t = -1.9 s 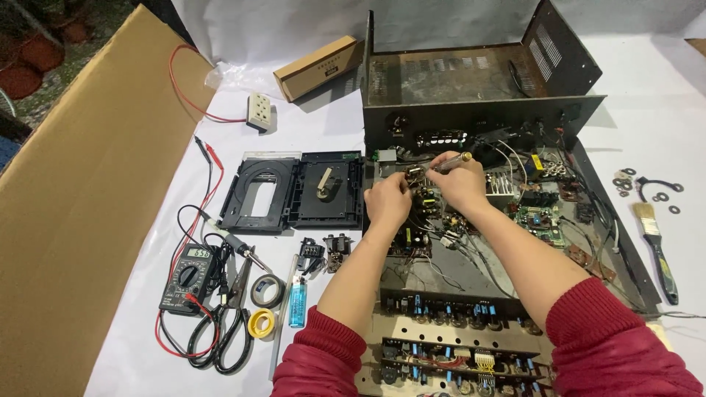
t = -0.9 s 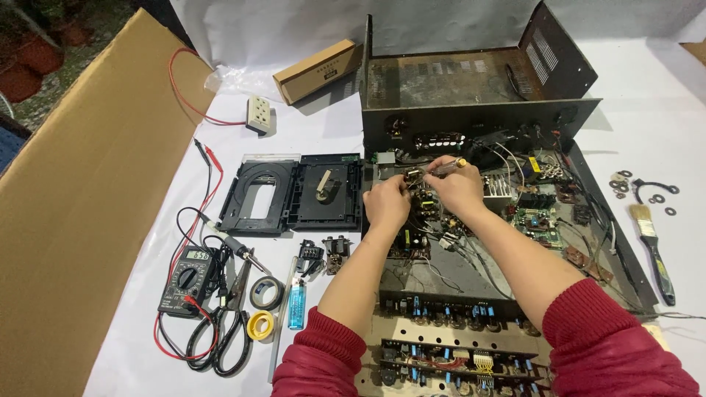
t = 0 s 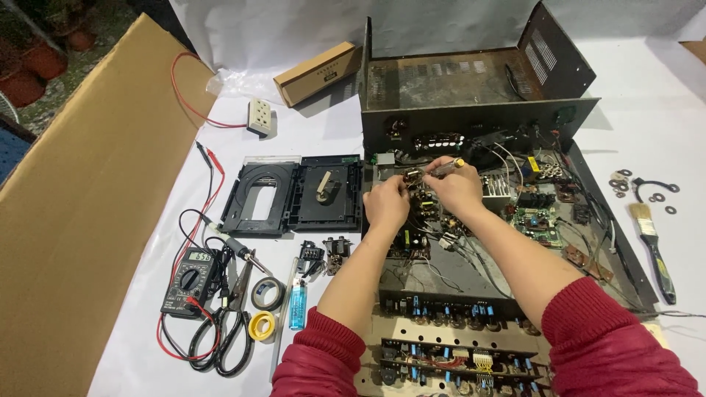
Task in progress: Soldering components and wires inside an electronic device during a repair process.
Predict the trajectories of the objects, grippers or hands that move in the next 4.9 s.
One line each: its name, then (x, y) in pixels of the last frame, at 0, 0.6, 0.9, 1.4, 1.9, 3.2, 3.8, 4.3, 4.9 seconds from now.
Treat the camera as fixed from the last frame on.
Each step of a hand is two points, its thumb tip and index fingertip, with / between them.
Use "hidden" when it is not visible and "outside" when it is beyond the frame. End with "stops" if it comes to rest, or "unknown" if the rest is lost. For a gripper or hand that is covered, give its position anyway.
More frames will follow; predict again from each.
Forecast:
clear-handled tester screwdriver with yellow cap: (443, 170) (445, 170) (447, 169) (452, 166) (450, 169) (382, 312) (362, 344) (362, 358) (347, 336)
right hand: (426, 180)/(427, 177) (426, 179)/(429, 176) (426, 178)/(429, 173) (430, 175)/(432, 170) (432, 179)/(432, 174) (355, 328)/(354, 333) (337, 370)/(355, 335) (322, 382)/(341, 342) (315, 353)/(322, 333)

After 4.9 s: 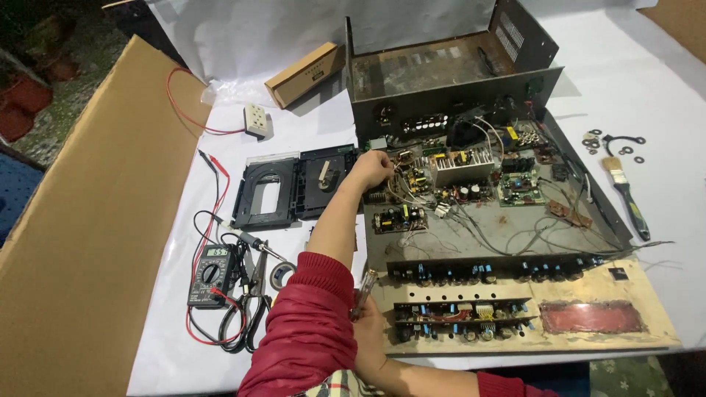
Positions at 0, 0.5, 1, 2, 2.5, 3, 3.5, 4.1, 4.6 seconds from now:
clear-handled tester screwdriver with yellow cap: (362, 297) (352, 302) (365, 301) (361, 328) (354, 307) (367, 326) (365, 301) (370, 297) (478, 137)
right hand: (335, 315)/(339, 296) (327, 313)/(330, 295) (338, 307)/(336, 290) (345, 357)/(328, 322) (336, 336)/(334, 332) (343, 341)/(336, 327) (338, 312)/(340, 319) (350, 325)/(346, 324) (450, 142)/(450, 157)

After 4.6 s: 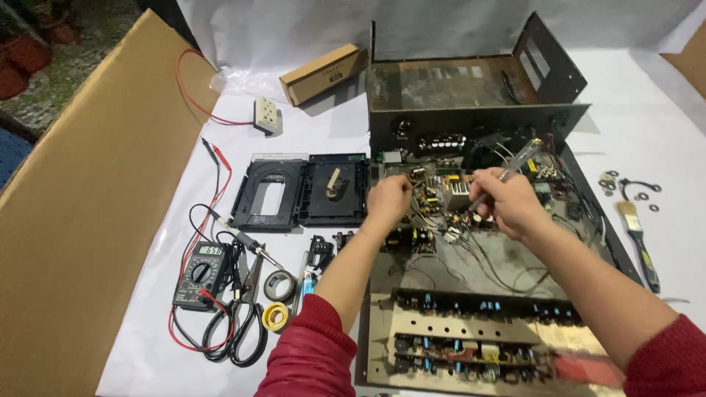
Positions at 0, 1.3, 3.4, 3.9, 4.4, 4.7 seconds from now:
clear-handled tester screwdriver with yellow cap: (505, 174) (472, 158) hidden hidden hidden (662, 218)
left hand: (407, 193)/(410, 192) (397, 197)/(406, 188) outside unknown
right hand: (474, 174)/(473, 190) (449, 167)/(448, 161) unknown

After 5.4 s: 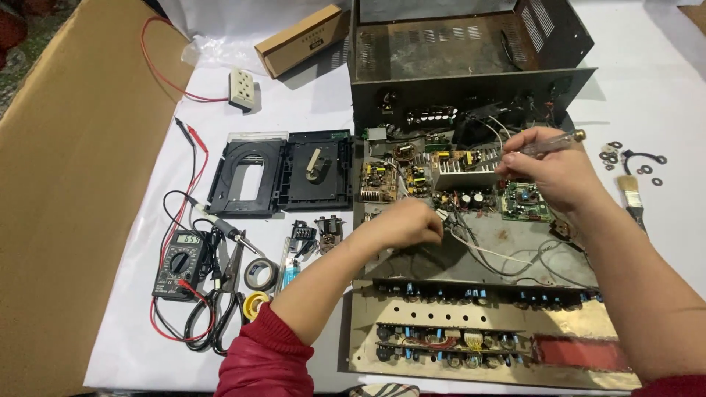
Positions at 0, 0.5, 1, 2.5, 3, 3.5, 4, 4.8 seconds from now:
clear-handled tester screwdriver with yellow cap: (541, 148) (497, 144) (488, 175) (424, 184) (428, 187) (427, 188) (424, 190) (422, 194)
short white wire: (502, 256) (487, 265) stops
left hand: (442, 241)/(437, 242) (412, 199)/(412, 196) (419, 216)/(417, 218) (362, 222)/(363, 226) (364, 220)/(366, 223) (365, 222)/(365, 223) (365, 221)/(366, 223) (365, 225)/(364, 230)
right hand: (505, 160)/(505, 152) (467, 162)/(468, 147) (457, 190)/(463, 179) (402, 199)/(406, 186) (406, 199)/(407, 186) (407, 198)/(406, 186) (405, 200)/(405, 188) (405, 206)/(404, 196)

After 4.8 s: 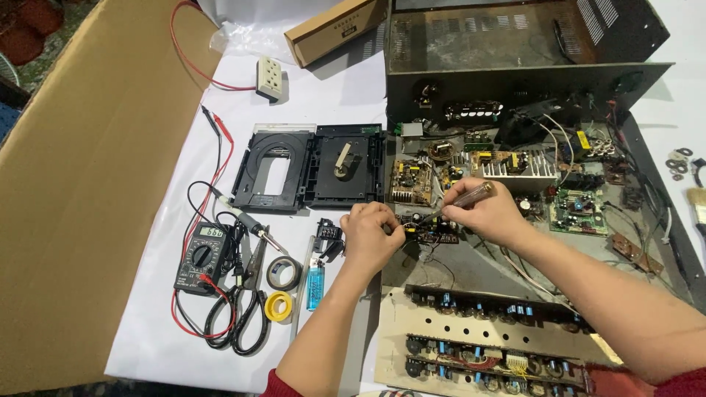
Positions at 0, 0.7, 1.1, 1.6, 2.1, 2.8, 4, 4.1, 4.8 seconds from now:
right hand: (445, 211)/(444, 200) (443, 214)/(441, 203) (444, 213)/(441, 203) (445, 212)/(442, 202) (441, 213)/(438, 202) (441, 212)/(441, 201) (445, 213)/(441, 205) (444, 218)/(439, 209) (442, 221)/(438, 215)

